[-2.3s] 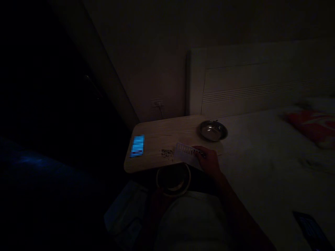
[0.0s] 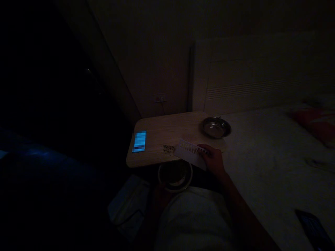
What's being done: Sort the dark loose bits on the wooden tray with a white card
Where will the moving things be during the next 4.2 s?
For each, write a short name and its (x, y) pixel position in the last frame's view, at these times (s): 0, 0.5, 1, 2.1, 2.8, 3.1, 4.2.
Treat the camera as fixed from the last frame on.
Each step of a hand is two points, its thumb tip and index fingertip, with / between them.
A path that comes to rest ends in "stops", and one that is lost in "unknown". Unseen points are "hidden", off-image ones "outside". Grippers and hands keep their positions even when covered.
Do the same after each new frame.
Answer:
white card: (191, 153) (193, 151) (191, 151) (191, 149) (191, 147) (187, 147) (186, 147)
right hand: (199, 150)/(197, 146) (202, 147)/(201, 144) (200, 148)/(198, 144) (199, 146)/(197, 143) (199, 146)/(198, 142) (196, 146)/(194, 142) (194, 146)/(191, 142)

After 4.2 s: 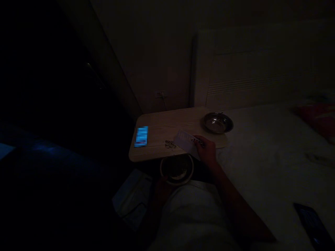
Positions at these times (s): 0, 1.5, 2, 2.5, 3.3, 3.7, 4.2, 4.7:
white card: (187, 143) (191, 146) (189, 146) (188, 146) (185, 148) (185, 149) (186, 146) (187, 151)

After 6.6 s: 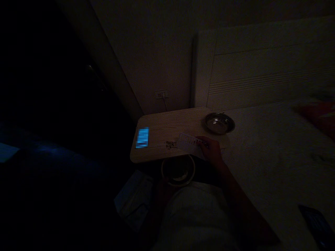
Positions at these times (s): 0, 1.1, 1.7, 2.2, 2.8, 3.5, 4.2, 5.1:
white card: (191, 145) (191, 146) (193, 150) (191, 149) (190, 148) (189, 148) (185, 150) (195, 142)
right hand: (198, 141)/(195, 138) (199, 143)/(196, 139) (202, 146)/(198, 142) (201, 146)/(197, 142) (199, 145)/(194, 142) (197, 146)/(192, 143) (195, 147)/(190, 144) (204, 139)/(202, 136)

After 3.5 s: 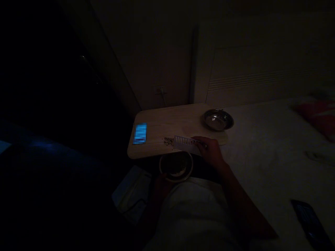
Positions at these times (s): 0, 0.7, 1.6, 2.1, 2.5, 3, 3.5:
white card: (187, 144) (183, 147) (194, 139) (192, 134) (184, 137) (178, 139) (178, 136)
right hand: (195, 143)/(190, 139) (193, 144)/(188, 141) (202, 136)/(201, 133) (201, 133)/(199, 129) (192, 138)/(189, 133) (187, 139)/(183, 135) (186, 135)/(183, 131)

